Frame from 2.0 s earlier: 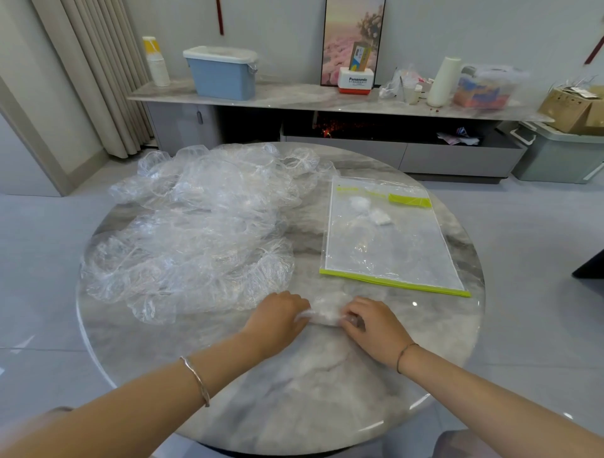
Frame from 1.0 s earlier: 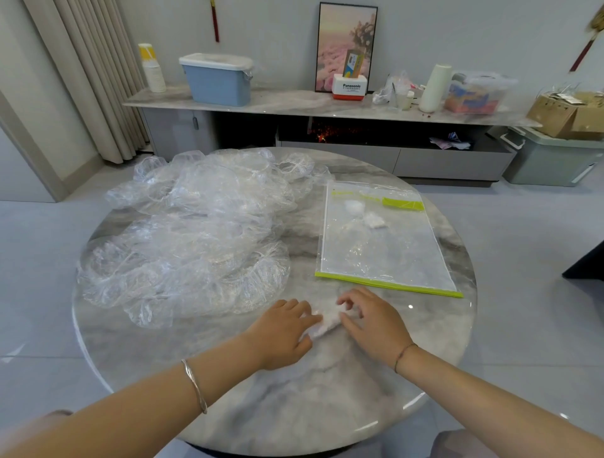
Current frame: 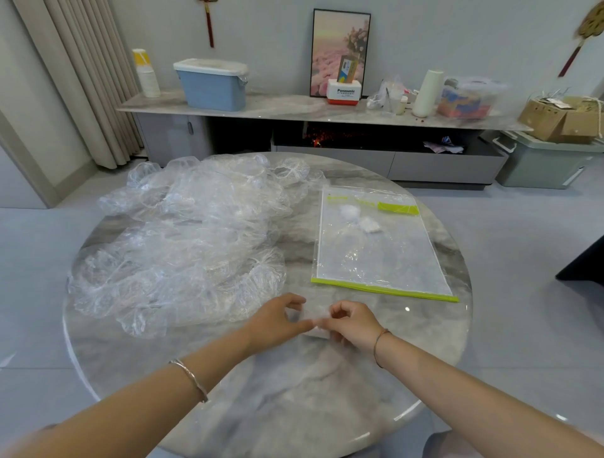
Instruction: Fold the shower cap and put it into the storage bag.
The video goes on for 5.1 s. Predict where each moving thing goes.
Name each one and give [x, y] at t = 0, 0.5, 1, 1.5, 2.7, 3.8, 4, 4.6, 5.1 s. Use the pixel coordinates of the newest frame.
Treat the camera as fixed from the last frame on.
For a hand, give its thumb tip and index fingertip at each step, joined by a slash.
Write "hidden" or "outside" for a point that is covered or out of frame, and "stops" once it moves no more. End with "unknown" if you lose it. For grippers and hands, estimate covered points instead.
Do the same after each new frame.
clear zip storage bag with green trim: [377, 244] [377, 244] [375, 239] [367, 246] [369, 239] [363, 242] stops
clear plastic shower cap: [318, 319] [378, 284] [404, 278] [397, 274] [364, 213] stops
clear plastic shower cap: hidden hidden hidden hidden hidden [279, 303] [285, 305] [316, 313] [325, 327]
left hand: [314, 320]/[307, 303] [346, 264]/[344, 260] [343, 277]/[341, 278] [337, 295]/[332, 296] [325, 265]/[318, 252] [265, 352]/[253, 291] [270, 344]/[250, 275] [309, 307]/[311, 303] [305, 336]/[291, 326]
right hand: [316, 325]/[328, 318] [382, 291]/[394, 284] [402, 284]/[414, 277] [394, 281]/[404, 272] [344, 293]/[346, 289] [317, 316]/[317, 325] [318, 292]/[316, 300] [332, 331]/[330, 310] [356, 324]/[360, 321]

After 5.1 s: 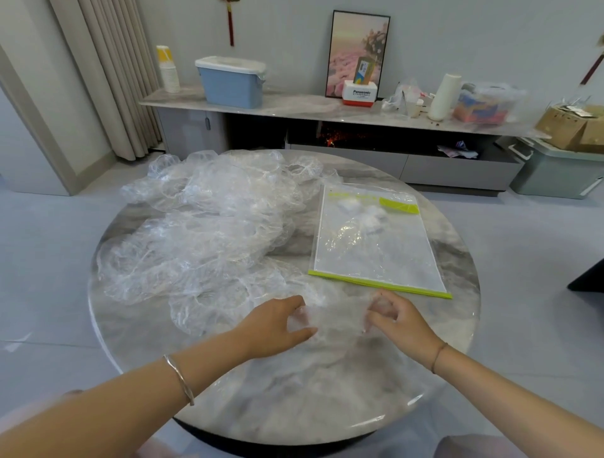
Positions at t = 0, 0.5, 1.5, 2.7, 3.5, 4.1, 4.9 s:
clear plastic shower cap: [335, 316] [322, 310] [340, 268] [348, 315] [344, 327] [349, 321] [364, 319]
left hand: [315, 324]/[302, 315] [291, 315]/[297, 283] [337, 266]/[339, 267] [327, 317]/[323, 302] [349, 348]/[343, 309] [326, 307]/[324, 303] [345, 340]/[343, 320]
right hand: [365, 315]/[369, 313] [345, 294]/[358, 292] [338, 286]/[347, 262] [361, 307]/[384, 320] [353, 351]/[348, 329] [356, 316]/[373, 323] [388, 311]/[386, 309]

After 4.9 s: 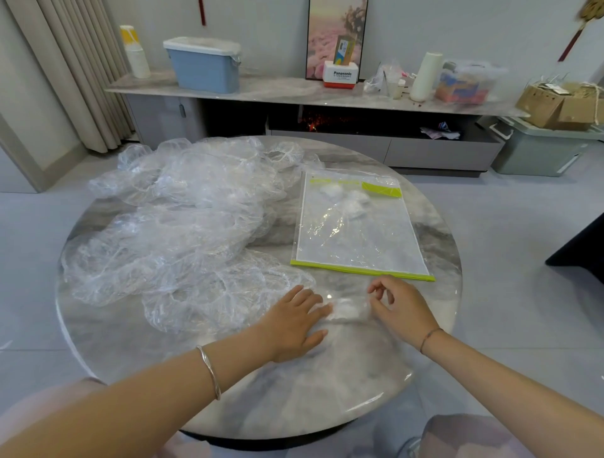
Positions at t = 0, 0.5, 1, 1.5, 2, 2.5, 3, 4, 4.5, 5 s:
clear zip storage bag with green trim: [357, 224] [357, 224] [357, 224] [357, 224] [361, 220] [368, 212] [375, 217] [363, 219] stops
clear plastic shower cap: [347, 307] [327, 303] [328, 311] [357, 279] [375, 268] [378, 247] [377, 235] [376, 212] stops
clear plastic shower cap: hidden hidden hidden hidden hidden hidden hidden [291, 297] [304, 293] [333, 304]
left hand: [328, 329]/[327, 309] [305, 319]/[324, 303] [320, 302]/[312, 304] [317, 263]/[318, 255] [336, 266]/[332, 257] [334, 221]/[330, 226] [346, 192]/[343, 203] [300, 332]/[294, 297] [309, 315]/[295, 282] [309, 309]/[313, 299]
right hand: [370, 298]/[368, 296] [334, 330]/[328, 309] [330, 313]/[342, 300] [358, 291]/[369, 282] [373, 273]/[384, 270] [376, 253]/[378, 247] [360, 233]/[367, 226] [327, 307]/[315, 269] [318, 284]/[321, 285] [357, 313]/[354, 306]

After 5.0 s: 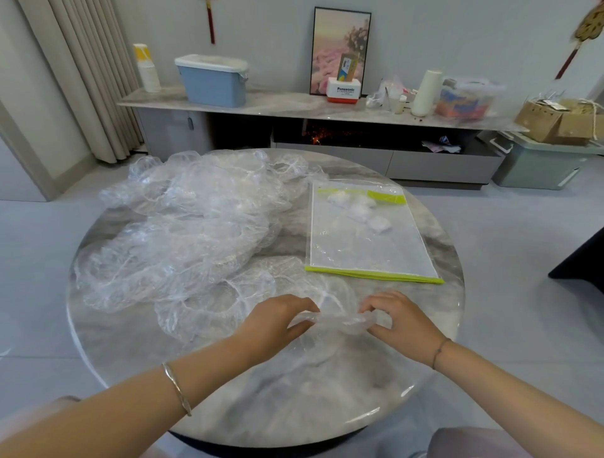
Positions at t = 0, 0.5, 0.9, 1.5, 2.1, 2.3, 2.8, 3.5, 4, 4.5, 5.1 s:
clear plastic shower cap: [338, 314] [336, 304] [336, 309] [325, 321] [346, 337] [340, 327] [345, 324] [341, 315] [341, 315] [355, 320] [331, 307]
left hand: [315, 318]/[319, 308] [304, 306]/[301, 307] [327, 325]/[329, 297] [309, 342]/[303, 332] [327, 330]/[333, 314] [331, 327]/[324, 321] [329, 323]/[339, 314] [330, 309]/[330, 303] [329, 315]/[341, 294] [341, 342]/[347, 316] [315, 319]/[333, 303]
right hand: [362, 323]/[359, 316] [364, 307]/[367, 313] [347, 300]/[341, 289] [334, 330]/[330, 319] [358, 340]/[344, 331] [344, 326]/[352, 338] [355, 315]/[370, 309] [355, 318]/[349, 316] [349, 317]/[357, 315] [372, 318]/[377, 312] [346, 326]/[333, 309]

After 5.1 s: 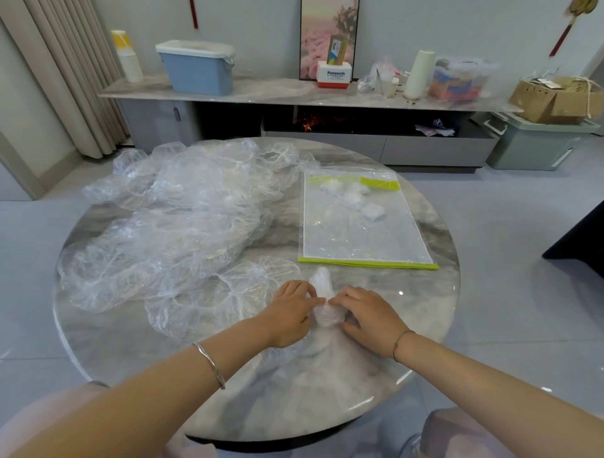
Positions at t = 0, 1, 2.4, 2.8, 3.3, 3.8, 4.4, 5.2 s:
clear zip storage bag with green trim: [360, 218] [360, 218] [369, 209] [367, 214] [358, 215] stops
clear plastic shower cap: [325, 297] [336, 283] [363, 233] [353, 220] [355, 211] stops
clear plastic shower cap: [272, 280] [272, 280] [272, 280] [272, 280] [272, 280] [275, 309] [279, 303] [321, 310]
left hand: [309, 310]/[327, 293] [317, 264]/[315, 268] [326, 213]/[324, 213] [327, 203]/[325, 211] [307, 250]/[302, 234] [262, 307]/[253, 271] [305, 374]/[299, 304] [288, 298]/[282, 299]
right hand: [341, 316]/[328, 299] [345, 286]/[352, 280] [367, 244]/[360, 235] [343, 231]/[346, 220] [331, 312]/[328, 282] [332, 330]/[321, 297] [323, 337]/[311, 331] [363, 298]/[367, 301]

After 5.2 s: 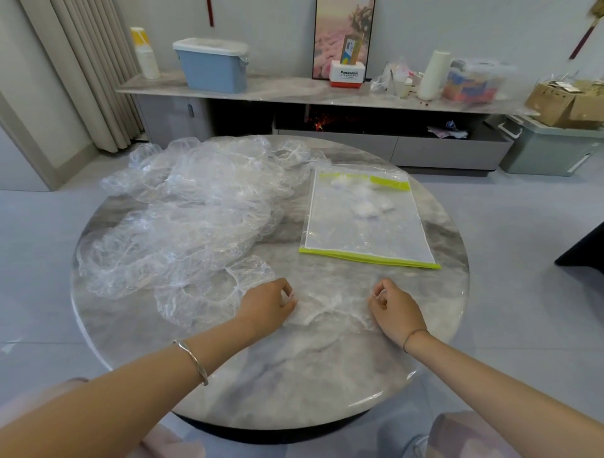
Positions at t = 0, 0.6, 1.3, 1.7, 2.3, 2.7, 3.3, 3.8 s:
clear plastic shower cap: [330, 304] [338, 300] [325, 295] [325, 289] [329, 293] [323, 289] [321, 297] [329, 302]
left hand: [297, 292]/[291, 293] [327, 312]/[335, 283] [302, 313]/[308, 286] [303, 298]/[300, 295] [324, 321]/[329, 291] [318, 328]/[321, 288] [307, 291]/[291, 304] [321, 324]/[329, 288]
right hand: [371, 296]/[375, 298] [354, 313]/[349, 281] [330, 346]/[319, 298] [343, 296]/[342, 306] [343, 293]/[353, 293] [323, 324]/[320, 306] [337, 297]/[351, 309] [333, 296]/[344, 297]

